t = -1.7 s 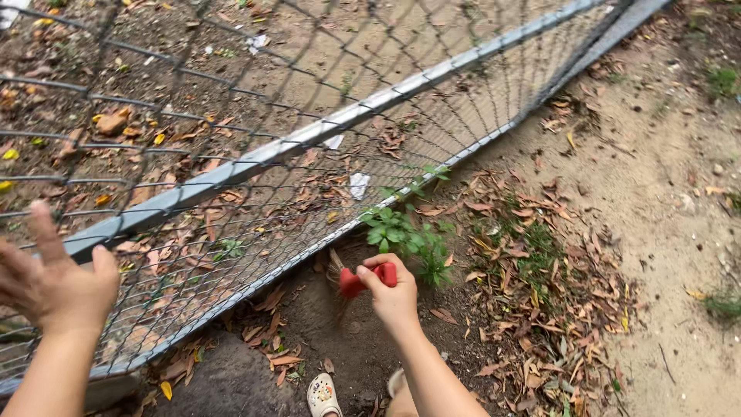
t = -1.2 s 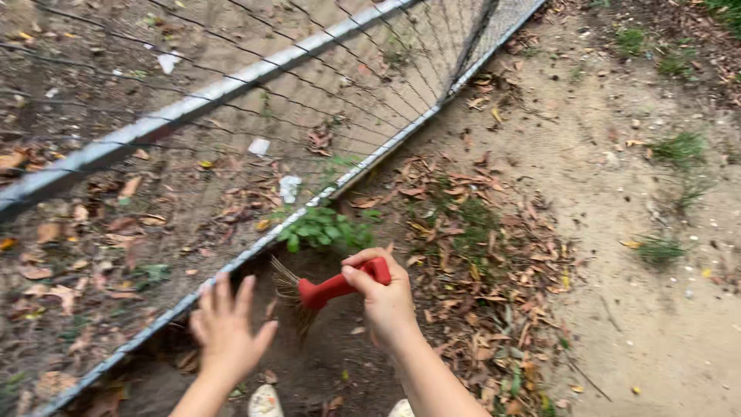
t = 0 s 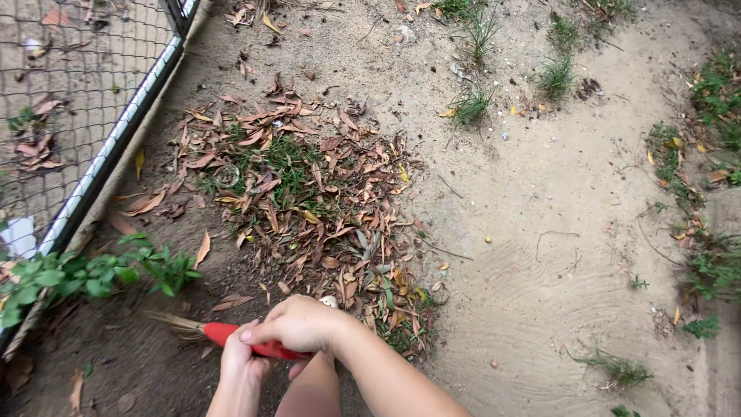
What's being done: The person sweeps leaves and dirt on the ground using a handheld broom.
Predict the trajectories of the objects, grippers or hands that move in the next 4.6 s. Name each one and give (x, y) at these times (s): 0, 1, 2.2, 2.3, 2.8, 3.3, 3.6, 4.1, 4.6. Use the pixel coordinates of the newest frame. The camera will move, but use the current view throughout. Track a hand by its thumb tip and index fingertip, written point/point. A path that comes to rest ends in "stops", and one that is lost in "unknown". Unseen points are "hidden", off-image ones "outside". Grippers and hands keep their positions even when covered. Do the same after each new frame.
straw hand broom with red handle: (226, 335) (345, 126) (381, 283) (374, 318) (451, 230) (408, 370) (422, 313) (518, 394) (598, 284)
left hand: (254, 323)/(265, 321) (376, 178)/(356, 168) (423, 337)/(409, 328) (415, 349)/(409, 349) (493, 288)/(476, 277) (450, 386)/(448, 383) (442, 361)/(432, 355) (555, 416)/outside (619, 346)/(600, 331)
right hand: (247, 336)/(266, 343) (374, 213)/(382, 194) (448, 340)/(430, 334) (462, 375)/(437, 356) (510, 330)/(497, 297) outside/(463, 407) (456, 399)/(450, 383) outside (667, 403)/(643, 353)

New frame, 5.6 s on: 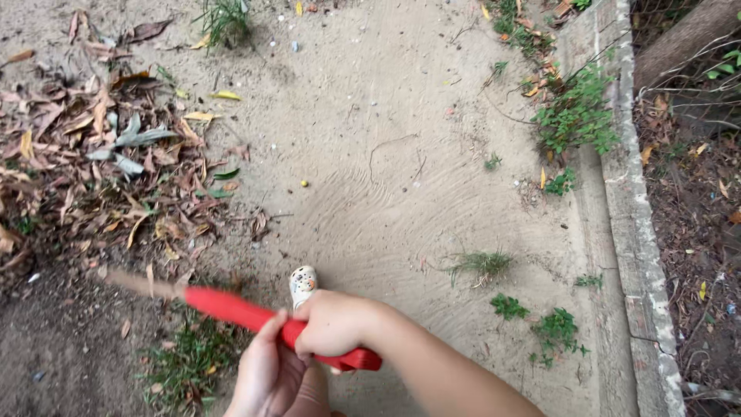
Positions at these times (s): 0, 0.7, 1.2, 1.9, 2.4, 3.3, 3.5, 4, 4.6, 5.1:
straw hand broom with red handle: (217, 305) (202, 119) (216, 80) (162, 65) (160, 83) outside outside outside outside outside
left hand: (278, 315)/(295, 316) (284, 169)/(289, 180) (274, 122)/(283, 131) (202, 100)/(220, 103) (166, 151)/(161, 142) outside outside outside (61, 49)/(59, 68) outside
right hand: (304, 349)/(302, 345) (284, 174)/(277, 165) (266, 116)/(275, 127) (190, 57)/(175, 45) (125, 114)/(124, 110) outside outside outside (27, 31)/(31, 36) outside

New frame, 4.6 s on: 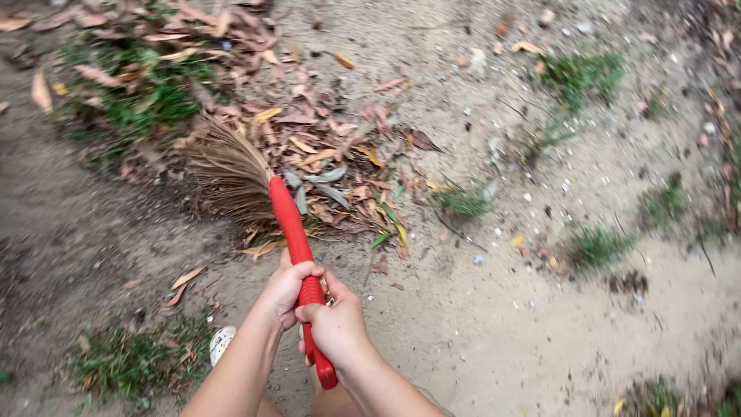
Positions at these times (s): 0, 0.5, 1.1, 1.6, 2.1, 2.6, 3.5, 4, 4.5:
straw hand broom with red handle: (284, 205) (460, 153) (308, 295) (442, 166) (37, 260) (71, 220) outside (146, 192) (132, 167)
left hand: (318, 270)/(306, 247) (450, 271)/(437, 227) (349, 343)/(354, 345) (424, 291)/(418, 244) (143, 328)/(131, 319) (115, 294)/(118, 279) (56, 287)/(89, 254) (166, 280)/(178, 254) (172, 304)/(188, 261)
right hand: (300, 312)/(309, 275) (422, 336)/(466, 275) (351, 386)/(335, 354) (387, 356)/(430, 286) (131, 413)/(119, 353) (56, 349)/(73, 319) outside/(64, 280) (94, 328)/(126, 281) (136, 393)/(190, 301)

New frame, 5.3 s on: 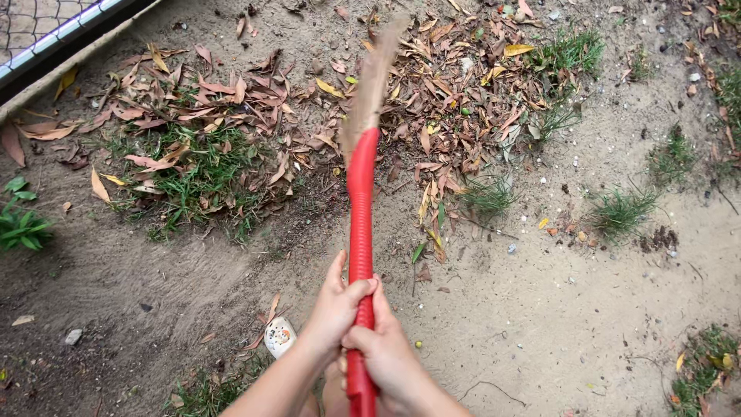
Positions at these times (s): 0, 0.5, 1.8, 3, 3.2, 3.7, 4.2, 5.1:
straw hand broom with red handle: (361, 171) (319, 236) (428, 145) (257, 74) (119, 72) outside (163, 57) (247, 126)
left hand: (375, 282)/(351, 252) (356, 296)/(351, 293) (431, 247)/(427, 238) (252, 195)/(260, 184) (181, 189)/(187, 190) outside (134, 146)/(157, 158) (284, 194)/(275, 190)
right hand: (345, 335)/(373, 274) (349, 329)/(342, 310) (415, 298)/(431, 244) (184, 227)/(238, 192) (112, 236)/(141, 182) outside (203, 112)/(212, 112) (263, 208)/(262, 195)

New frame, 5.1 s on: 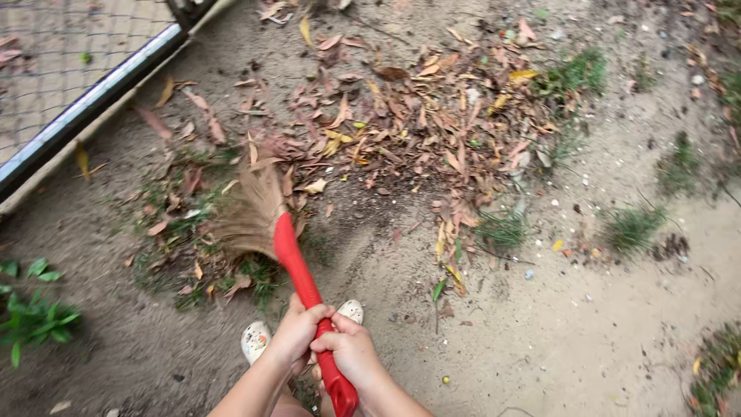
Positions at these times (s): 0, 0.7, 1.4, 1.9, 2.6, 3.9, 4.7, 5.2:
straw hand broom with red handle: (286, 243) (200, 269) (222, 231) (150, 219) (383, 149) (290, 139) (366, 41) (381, 78)
left hand: (328, 307)/(316, 296) (257, 339)/(252, 322) (239, 323)/(240, 313) (215, 310)/(208, 293) (341, 231)/(346, 214) (313, 212)/(321, 226) (346, 108)/(349, 111) (419, 159)/(419, 168)
right hand: (315, 343)/(310, 320) (266, 388)/(249, 346) (200, 366)/(224, 320) (192, 362)/(203, 314) (298, 251)/(334, 223) (316, 245)/(310, 215) (305, 119)/(320, 110) (430, 166)/(422, 138)

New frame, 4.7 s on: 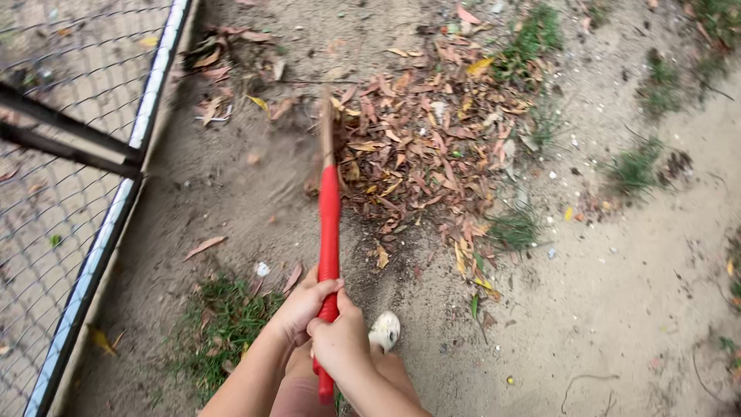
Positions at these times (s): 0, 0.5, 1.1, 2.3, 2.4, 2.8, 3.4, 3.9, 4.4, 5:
straw hand broom with red handle: (330, 199) (363, 242) (531, 109) (420, 42) (395, 30) (263, 153) (368, 14) (334, 60) (288, 43) outside
left hand: (340, 280)/(341, 266) (428, 296)/(429, 299) (516, 208)/(508, 205) (408, 129)/(406, 135) (403, 120)/(401, 121) (299, 188)/(308, 202) (405, 72)/(397, 79) (386, 134)/(390, 150) (300, 87)/(308, 102) (363, 15)/(365, 30)
right hand: (310, 325)/(317, 295) (451, 341)/(429, 299) (510, 254)/(529, 217) (384, 150)/(417, 130) (395, 149)/(412, 123) (307, 185)/(306, 188) (401, 79)/(392, 71) (410, 116)/(390, 108) (292, 82)/(295, 91) (325, 15)/(360, 10)

